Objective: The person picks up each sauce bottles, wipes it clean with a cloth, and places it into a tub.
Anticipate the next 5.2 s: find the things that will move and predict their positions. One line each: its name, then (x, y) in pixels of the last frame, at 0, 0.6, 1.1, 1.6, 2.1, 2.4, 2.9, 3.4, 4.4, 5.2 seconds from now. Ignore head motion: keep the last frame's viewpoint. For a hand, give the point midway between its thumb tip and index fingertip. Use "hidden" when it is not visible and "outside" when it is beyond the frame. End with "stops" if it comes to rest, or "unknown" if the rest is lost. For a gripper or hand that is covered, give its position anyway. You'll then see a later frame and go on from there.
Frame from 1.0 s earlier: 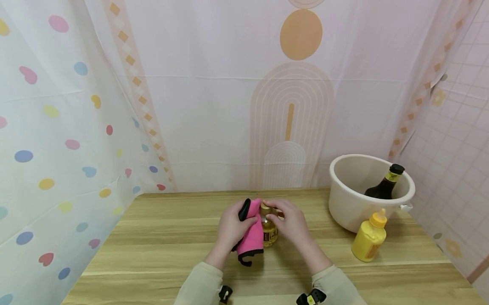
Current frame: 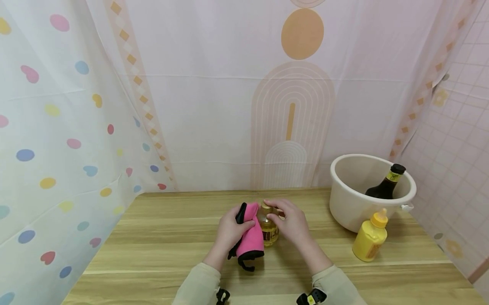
pink cloth with black trim: (251, 234) (250, 237) (249, 240) (249, 242) (248, 242) (246, 242) (239, 235) (238, 233) (240, 225) (252, 223)
left hand: (241, 215) (240, 218) (240, 221) (240, 225) (240, 225) (239, 226) (230, 215) (229, 214) (231, 204) (244, 204)

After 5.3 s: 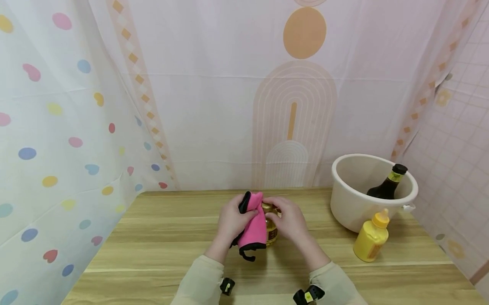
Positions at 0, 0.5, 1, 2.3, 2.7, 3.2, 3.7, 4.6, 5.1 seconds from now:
pink cloth with black trim: (253, 224) (250, 230) (250, 232) (243, 242) (240, 223) (251, 226) (252, 229) (249, 234) (248, 239)
left hand: (245, 204) (241, 211) (240, 213) (236, 226) (231, 206) (243, 206) (244, 210) (240, 216) (239, 222)

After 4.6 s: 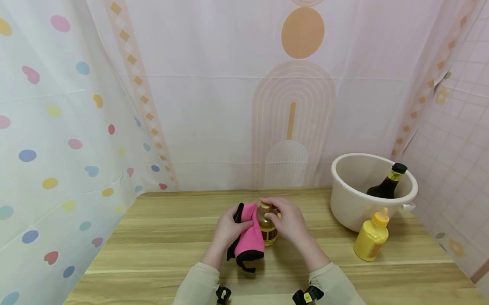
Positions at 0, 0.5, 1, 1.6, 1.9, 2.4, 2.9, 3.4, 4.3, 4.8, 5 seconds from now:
pink cloth with black trim: (249, 234) (248, 239) (248, 239) (248, 243) (247, 244) (247, 244) (243, 243) (239, 241) (237, 238) (242, 229) (245, 226)
left hand: (240, 217) (239, 223) (239, 222) (239, 226) (238, 227) (239, 227) (236, 226) (230, 222) (227, 219) (231, 209) (234, 205)

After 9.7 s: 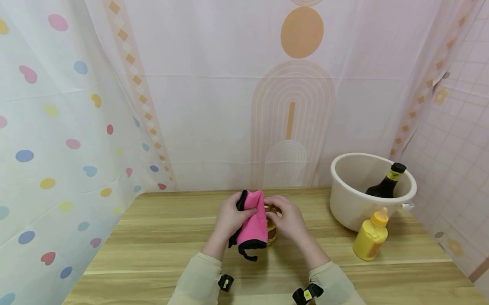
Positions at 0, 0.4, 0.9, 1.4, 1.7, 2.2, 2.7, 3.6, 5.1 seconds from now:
pink cloth with black trim: (252, 222) (251, 223) (250, 225) (248, 228) (248, 232) (247, 236) (246, 242) (235, 236) (234, 233)
left hand: (243, 204) (241, 205) (239, 207) (238, 211) (237, 215) (237, 219) (238, 225) (223, 217) (221, 215)

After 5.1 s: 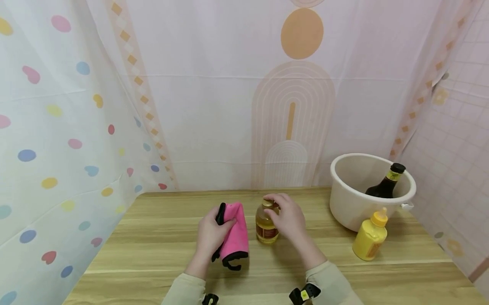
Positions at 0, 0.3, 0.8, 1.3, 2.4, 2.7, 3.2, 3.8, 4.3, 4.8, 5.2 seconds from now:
pink cloth with black trim: (234, 233) (237, 230) (246, 219) (253, 222) (251, 231) (251, 232) (250, 237) (243, 238) (248, 220) (253, 224) (252, 227)
left hand: (222, 215) (224, 212) (234, 201) (242, 204) (239, 214) (240, 215) (239, 220) (235, 219) (238, 200) (242, 206) (240, 208)

